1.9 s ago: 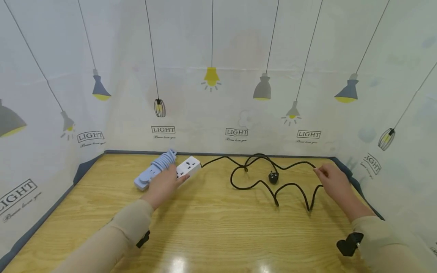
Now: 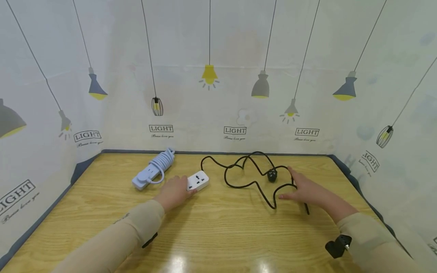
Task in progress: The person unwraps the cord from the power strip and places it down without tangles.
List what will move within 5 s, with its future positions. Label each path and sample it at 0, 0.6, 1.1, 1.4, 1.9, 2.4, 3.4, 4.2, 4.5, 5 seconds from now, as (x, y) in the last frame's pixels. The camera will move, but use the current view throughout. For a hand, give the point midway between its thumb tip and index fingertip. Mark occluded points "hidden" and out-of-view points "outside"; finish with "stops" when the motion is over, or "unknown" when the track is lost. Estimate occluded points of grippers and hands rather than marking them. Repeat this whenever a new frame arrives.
white power strip with black cord: (192, 184) (191, 184) (188, 186) (186, 187) (190, 187) (201, 184) stops
left hand: (193, 185) (187, 187) (177, 189) (174, 192) (179, 192) (189, 190) (195, 188) (178, 181) (161, 176) (148, 174)
right hand: (281, 178) (276, 180) (267, 202) (262, 207) (265, 201) (270, 193) (270, 185) (252, 185) (241, 185) (224, 184)

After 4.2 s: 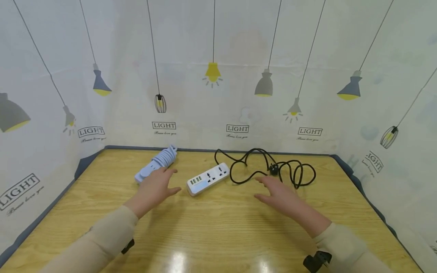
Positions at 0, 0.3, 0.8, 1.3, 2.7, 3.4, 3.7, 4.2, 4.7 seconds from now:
light blue power strip with cord: (157, 164) (157, 164) (157, 164) (158, 164) (159, 162) (160, 162) (162, 160) (176, 155) (194, 154)
left hand: (180, 178) (163, 173) (151, 170) (154, 173) (153, 170) (156, 164) (165, 159) (175, 156) (189, 158)
right hand: (254, 184) (242, 183) (226, 182) (216, 180) (207, 179) (203, 177) (200, 176) (197, 170) (204, 159)

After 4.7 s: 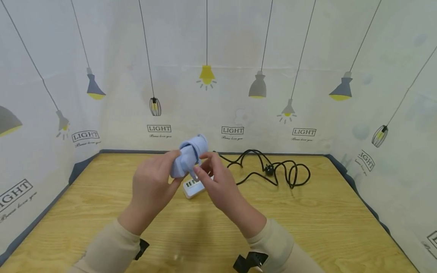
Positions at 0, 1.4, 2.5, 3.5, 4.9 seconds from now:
light blue power strip with cord: (188, 156) (217, 153) (215, 155) (212, 153) (203, 156)
left hand: (183, 160) (204, 155) (205, 161) (204, 158) (196, 160)
right hand: (198, 161) (204, 163) (206, 165) (205, 162) (217, 187)

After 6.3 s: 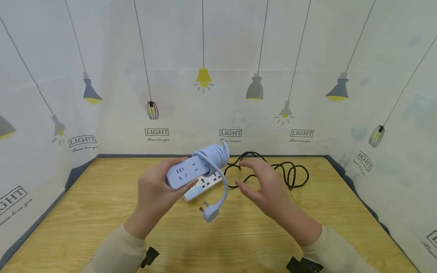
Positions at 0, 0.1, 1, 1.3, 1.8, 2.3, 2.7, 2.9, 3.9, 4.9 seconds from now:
light blue power strip with cord: (199, 165) (200, 165) (210, 170) (211, 169) (212, 167) (210, 167) (212, 170) (211, 170) (211, 179) (213, 210)
left hand: (193, 169) (194, 170) (197, 176) (198, 175) (203, 171) (202, 170) (203, 173) (203, 173) (201, 187) (204, 210)
right hand: (236, 170) (235, 166) (229, 167) (225, 168) (221, 170) (223, 172) (215, 185) (214, 186) (215, 186) (220, 181)

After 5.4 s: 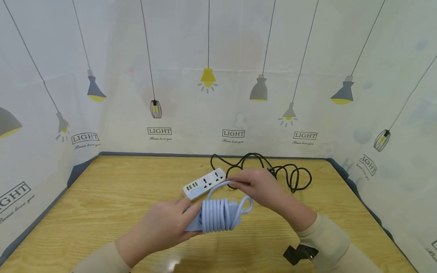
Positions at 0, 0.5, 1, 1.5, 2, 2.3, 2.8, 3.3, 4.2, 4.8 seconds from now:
light blue power strip with cord: (212, 216) (197, 198) (191, 188) (190, 189) (190, 191) (193, 199) (196, 205) (194, 207) (175, 186) (180, 186)
left hand: (203, 214) (189, 202) (183, 192) (183, 193) (183, 197) (186, 201) (188, 206) (189, 206) (170, 189) (175, 190)
right hand: (229, 181) (236, 187) (238, 192) (245, 193) (254, 182) (259, 170) (264, 158) (270, 162) (267, 193) (257, 200)

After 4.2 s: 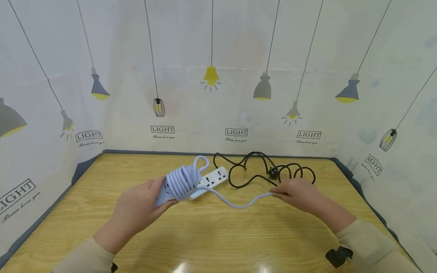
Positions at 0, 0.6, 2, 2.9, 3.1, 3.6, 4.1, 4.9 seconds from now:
light blue power strip with cord: (178, 185) (183, 185) (201, 176) (212, 176) (212, 173) (212, 174) (211, 172) (210, 183)
left hand: (173, 188) (178, 189) (196, 180) (207, 181) (206, 179) (205, 177) (204, 176) (202, 189)
right hand: (270, 192) (260, 199) (249, 189) (221, 190) (220, 189) (219, 191) (219, 189) (223, 191)

